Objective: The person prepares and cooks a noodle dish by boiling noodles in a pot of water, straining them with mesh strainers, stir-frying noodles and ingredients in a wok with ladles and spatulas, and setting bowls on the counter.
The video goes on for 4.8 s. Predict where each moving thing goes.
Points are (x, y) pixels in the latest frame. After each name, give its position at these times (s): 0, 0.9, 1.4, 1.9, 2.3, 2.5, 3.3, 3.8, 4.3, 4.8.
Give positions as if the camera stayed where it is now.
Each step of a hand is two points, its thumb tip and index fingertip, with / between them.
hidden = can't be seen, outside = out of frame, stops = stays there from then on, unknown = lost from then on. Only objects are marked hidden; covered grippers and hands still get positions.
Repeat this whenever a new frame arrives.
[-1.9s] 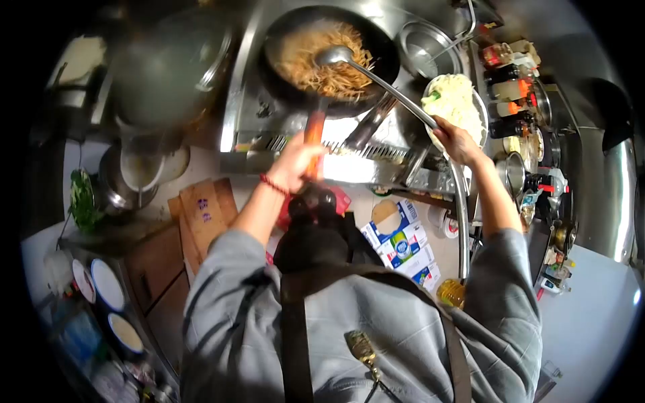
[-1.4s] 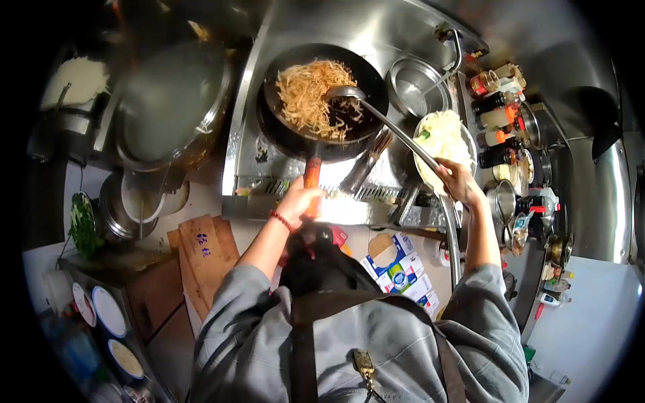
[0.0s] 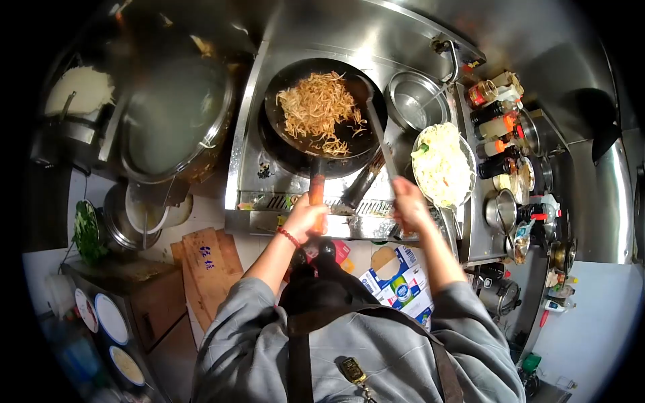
black wok with wooden handle: (326, 110) (322, 122) (327, 113) (320, 123) (324, 135) (320, 120) (242, 191) (157, 385) (143, 402) (147, 396)
long steel ladle with wooden handle: (382, 144) (398, 136) (375, 143) (363, 180) (391, 139) (402, 129) (321, 232) (192, 364) (128, 390) (101, 342)
brown stir-fried noodles: (319, 108) (316, 129) (319, 116) (315, 128) (321, 127) (314, 127) (232, 196) (161, 390) outside (149, 398)
left hand: (328, 209)/(321, 202) (321, 219)/(316, 211) (327, 209)/(321, 204) (320, 211)/(315, 213) (321, 239)/(318, 236) (326, 204)/(320, 209) (293, 298)/(284, 283) outside/(229, 401) outside outside
right hand: (397, 182)/(396, 180) (438, 196)/(433, 189) (417, 186)/(417, 177) (412, 233)/(412, 214) (438, 182)/(434, 171) (437, 183)/(432, 184) (369, 255)/(355, 253) (216, 358)/(220, 360) (125, 390)/(137, 388) (105, 338)/(109, 336)

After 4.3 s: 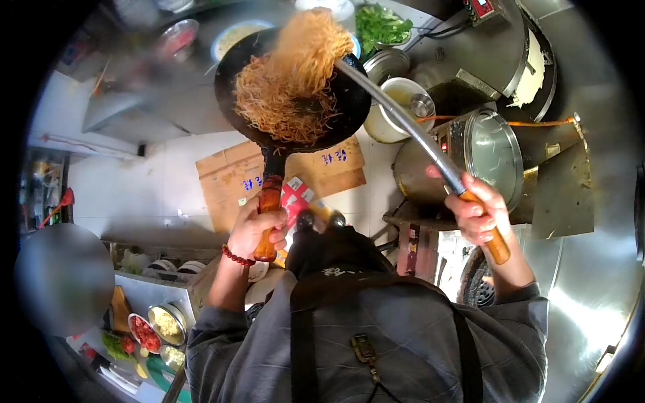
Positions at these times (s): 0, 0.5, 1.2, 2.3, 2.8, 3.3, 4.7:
black wok with wooden handle: (292, 93) (285, 98) (278, 139) (295, 154) (298, 92) (275, 161) (253, 154)
long steel ladle with wooden handle: (401, 119) (387, 76) (354, 132) (342, 209) (406, 89) (375, 85) (362, 216)
brown stir-fried noodles: (290, 89) (271, 113) (273, 153) (283, 159) (290, 94) (273, 163) hidden
left hand: (284, 216)/(279, 205) (285, 213)/(279, 204) (287, 235)/(283, 230) (283, 230)/(280, 223) (274, 215)/(273, 203) (272, 245)/(268, 240) (250, 251)/(249, 240)
right hand: (470, 169)/(433, 168) (414, 87)/(403, 87) (398, 159)/(390, 136) (384, 211)/(364, 204) (461, 121)/(434, 108) (377, 100)/(375, 94) (389, 212)/(381, 198)

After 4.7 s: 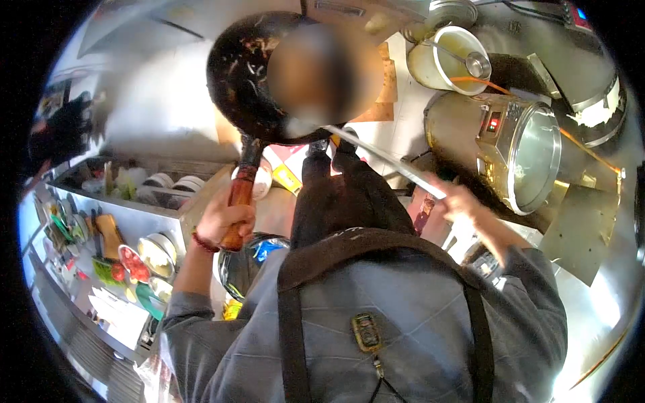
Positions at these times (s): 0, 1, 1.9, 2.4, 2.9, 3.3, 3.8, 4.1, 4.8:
black wok with wooden handle: (274, 81) (279, 82) (320, 79) (324, 112) (483, 180) (493, 263) (487, 256) stops
long steel ladle with wooden handle: (381, 156) (352, 100) (444, 59) (445, 38) (467, 256) (475, 308) stops
long-handled mesh strainer of boiled noodles: hidden hidden hidden hidden (437, 335) (437, 335) (436, 335) (435, 347) (432, 368)
steel water scoop with handle: hidden hidden hidden hidden (418, 317) (418, 317) (418, 317) (418, 317) (454, 347)
brown stir-fried noodles: hidden (303, 95) outside outside outside outside outside outside hidden
left hand: (253, 212)/(254, 194) (265, 178)/(263, 168) (292, 190)/(291, 175) (303, 191)/(301, 187) (424, 272)/(430, 256) (469, 321)/(469, 316) (472, 301)/(478, 296) (418, 334)/(423, 331) (433, 349)/(434, 346)
right hand: (425, 185)/(421, 165) (400, 151)/(387, 124) (505, 159)/(488, 117) (462, 93)/(463, 75) (458, 311)/(464, 298) (430, 345)/(436, 344) (413, 345)/(413, 344) (410, 360)/(410, 358) (402, 383)/(403, 379)

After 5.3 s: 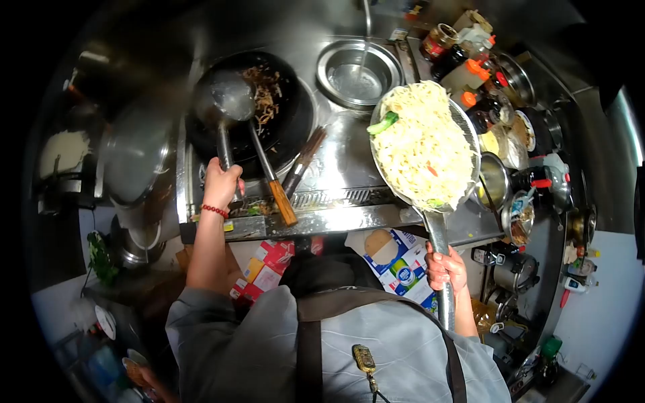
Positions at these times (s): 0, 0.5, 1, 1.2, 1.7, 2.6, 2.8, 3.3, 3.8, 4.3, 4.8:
long steel ladle with wooden handle: (263, 158) (263, 158) (263, 158) (263, 158) (263, 158) (263, 158) (263, 158) (263, 158) (230, 156) (196, 200) (149, 208)
long-handled mesh strainer of boiled noodles: (425, 147) (422, 137) (425, 135) (426, 138) (423, 140) (423, 141) (422, 137) (382, 143) (370, 142) stops
steel water scoop with handle: (224, 106) (229, 86) (353, 68) (360, 74) (280, 78) (264, 54) (339, 114) (371, 202) (361, 206) stops
dark bamboo wok brush: (303, 161) (303, 161) (303, 161) (303, 161) (303, 161) (303, 161) (303, 161) (303, 161) (303, 161) (273, 146) (233, 134)
left hand: (240, 168)/(232, 166) (214, 160)/(205, 147) (344, 91)/(341, 91) (353, 96)/(353, 100) (249, 140)/(266, 133) (250, 157)/(235, 131) (339, 192)/(330, 178) (364, 226)/(365, 217) (220, 198)/(241, 184) (176, 235)/(190, 231) (160, 279)/(150, 259)
right hand: (437, 255)/(431, 249) (438, 247)/(434, 240) (440, 252)/(437, 244) (440, 250)/(437, 243) (436, 250)/(430, 243) (437, 255)/(433, 249) (437, 256)/(431, 247) (407, 226)/(403, 222) (297, 210)/(293, 193) (269, 184)/(274, 154) (225, 146)/(225, 130)

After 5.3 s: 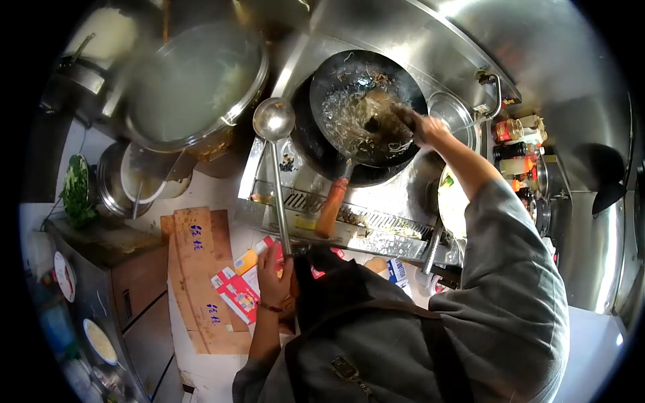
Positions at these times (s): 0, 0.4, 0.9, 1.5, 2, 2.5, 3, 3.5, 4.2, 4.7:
black wok with wooden handle: (369, 109) (365, 115) (368, 112) (367, 114) (367, 108) (368, 113) (367, 113) (367, 113) (375, 117) (401, 118)
long steel ladle with wooden handle: (279, 196) (299, 192) (296, 190) (295, 191) (296, 191) (296, 190) (296, 189) (299, 188) (306, 194) (311, 197)
dark bamboo wok brush: (401, 114) (391, 105) (351, 134) (417, 119) (361, 121) (411, 130) (384, 140) (405, 166) (435, 167) (382, 142)
left hand: (294, 259)/(287, 248) (343, 227)/(331, 212) (350, 229)/(337, 214) (345, 227)/(336, 215) (349, 228)/(338, 215) (345, 227)/(336, 214) (345, 227)/(336, 214) (347, 226)/(342, 216) (371, 225)/(370, 222) (381, 238)/(381, 211)
right hand: (409, 136)/(402, 120) (404, 131)/(399, 111) (362, 141)/(355, 125) (425, 131)/(410, 119) (384, 133)/(375, 111) (411, 147)/(405, 131) (395, 151)/(387, 133) (420, 171)/(402, 153) (456, 191)/(444, 167) (417, 181)/(408, 161)

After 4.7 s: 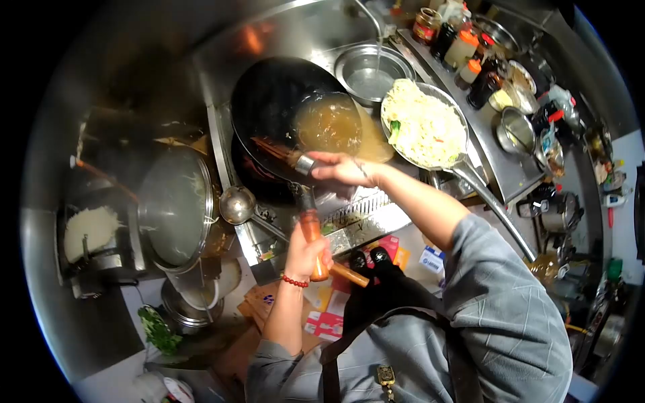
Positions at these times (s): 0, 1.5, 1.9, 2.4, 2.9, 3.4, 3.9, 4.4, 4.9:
black wok with wooden handle: (297, 123) (298, 122) (269, 136) (269, 136) (269, 136) (269, 136) (269, 136) (269, 136) hidden
dark bamboo wok brush: (292, 158) (396, 166) (396, 166) hidden hidden hidden hidden hidden hidden
handful of leafy greens: hidden hidden hidden hidden (158, 320) (158, 320) (145, 325) (114, 302) (147, 325)
left hand: (326, 241)/(316, 218) (331, 238)/(321, 224) (240, 269)/(239, 261) (228, 285)/(227, 281) (115, 298)/(111, 300) (107, 300)/(101, 305) (140, 325)/(137, 325) (117, 307)/(110, 304) (198, 401)/(195, 399)
right hand: (317, 174)/(312, 159) (407, 205)/(412, 177) (346, 220)/(339, 189) (78, 155)/(66, 153) (74, 184)/(73, 180) (133, 294)/(139, 287) (158, 311)/(154, 302) (191, 322)/(183, 309) (223, 368)/(213, 362)

